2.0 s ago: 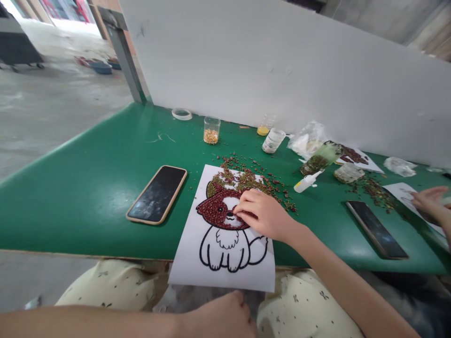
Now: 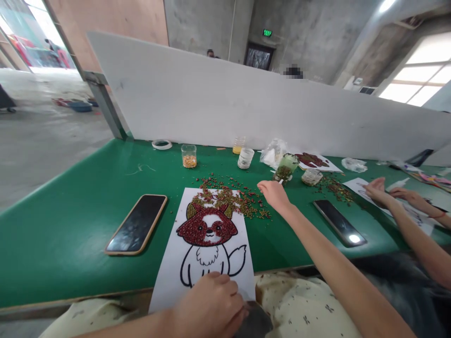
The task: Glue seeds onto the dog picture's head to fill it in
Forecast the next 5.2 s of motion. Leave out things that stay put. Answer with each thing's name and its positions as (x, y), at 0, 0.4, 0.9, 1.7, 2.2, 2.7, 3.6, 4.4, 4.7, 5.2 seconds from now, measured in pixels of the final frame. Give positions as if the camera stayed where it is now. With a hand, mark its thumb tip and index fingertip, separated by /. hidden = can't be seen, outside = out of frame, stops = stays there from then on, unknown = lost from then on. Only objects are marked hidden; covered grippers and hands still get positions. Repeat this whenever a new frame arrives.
small red bean: hidden hidden hidden hidden hidden hidden (216, 187) (210, 234) stops
left hand: (243, 313)/(233, 316) (231, 261)/(236, 259) (234, 239)/(240, 230) (227, 243)/(226, 250) (216, 231)/(220, 239) (190, 203)/(190, 208) (190, 206)/(189, 212) (193, 211)/(191, 218) stops
right hand: (259, 186)/(257, 191) (233, 194)/(244, 199) (231, 231)/(235, 224) (223, 245)/(225, 206) (238, 208)/(237, 196) (224, 180)/(225, 182) (217, 186)/(218, 189) (212, 236)/(214, 238) stops

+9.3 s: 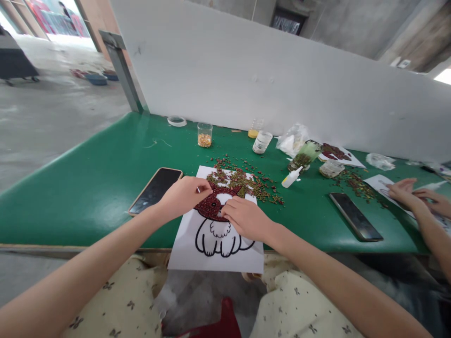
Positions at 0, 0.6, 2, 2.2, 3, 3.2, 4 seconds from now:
left hand: (211, 191)/(210, 196) (211, 191)/(210, 196) (204, 188)/(207, 194) (206, 191)/(206, 197) (189, 184)/(189, 187) (196, 183)/(189, 189) (198, 185)/(193, 187)
right hand: (227, 216)/(225, 218) (229, 215)/(227, 217) (251, 180)/(252, 185) (253, 179)/(248, 184) (263, 180)/(260, 186) (261, 178)/(261, 186) (239, 174)/(239, 177)

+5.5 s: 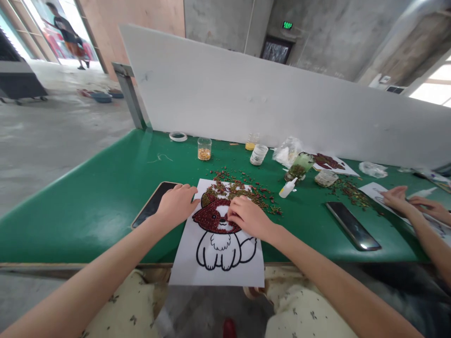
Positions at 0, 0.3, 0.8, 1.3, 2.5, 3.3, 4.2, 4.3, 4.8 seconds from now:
small red bean: hidden hidden hidden hidden hidden hidden hidden (239, 187) (232, 206)
left hand: (198, 198)/(196, 196) (197, 199)/(196, 194) (197, 200)/(197, 196) (197, 203)/(198, 197) (197, 204)/(199, 194) (198, 203)/(198, 198) (199, 204)/(194, 210) stops
right hand: (229, 215)/(231, 217) (229, 224)/(231, 225) (226, 224)/(228, 227) (224, 223)/(227, 226) (226, 225)/(229, 228) (246, 196)/(246, 201) (240, 188)/(241, 190) (240, 188)/(241, 190) (233, 206)/(235, 207)

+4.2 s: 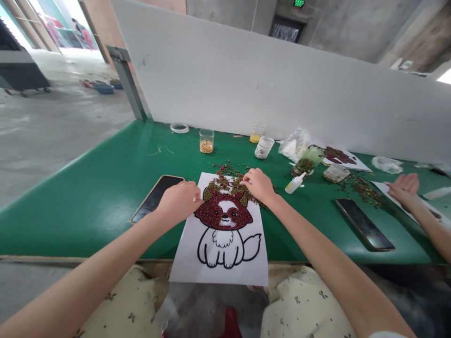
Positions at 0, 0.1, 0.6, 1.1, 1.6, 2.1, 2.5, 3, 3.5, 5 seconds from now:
small red bean: hidden (243, 181) (236, 201) (229, 218) (229, 217) (229, 219) (229, 220) (230, 221) (230, 221) hidden
right hand: (244, 182)/(245, 184) (243, 182)/(245, 185) (236, 201)/(238, 203) (231, 219)/(232, 222) (231, 216)/(233, 221) (230, 219)/(233, 224) (231, 220)/(233, 225) (233, 221)/(235, 226) (233, 222)/(235, 226) (241, 179)/(241, 182)

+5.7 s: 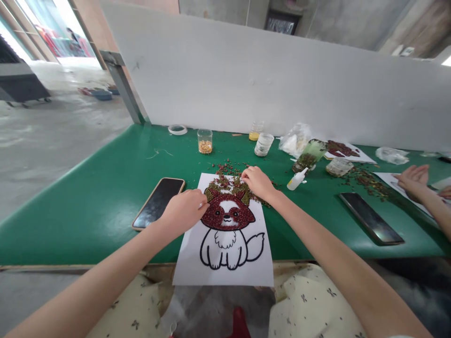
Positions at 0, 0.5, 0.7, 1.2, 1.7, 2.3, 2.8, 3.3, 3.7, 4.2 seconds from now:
small red bean: (242, 178) (237, 201) (235, 215) (233, 221) (236, 212) (230, 219) (228, 217) hidden hidden hidden
right hand: (243, 179)/(243, 181) (238, 201)/(240, 205) (236, 215)/(238, 217) (236, 220)/(235, 226) (239, 212)/(237, 216) (233, 217)/(235, 221) (231, 217)/(232, 219) (238, 202)/(238, 205) (264, 180)/(262, 183) (258, 186)/(259, 189)

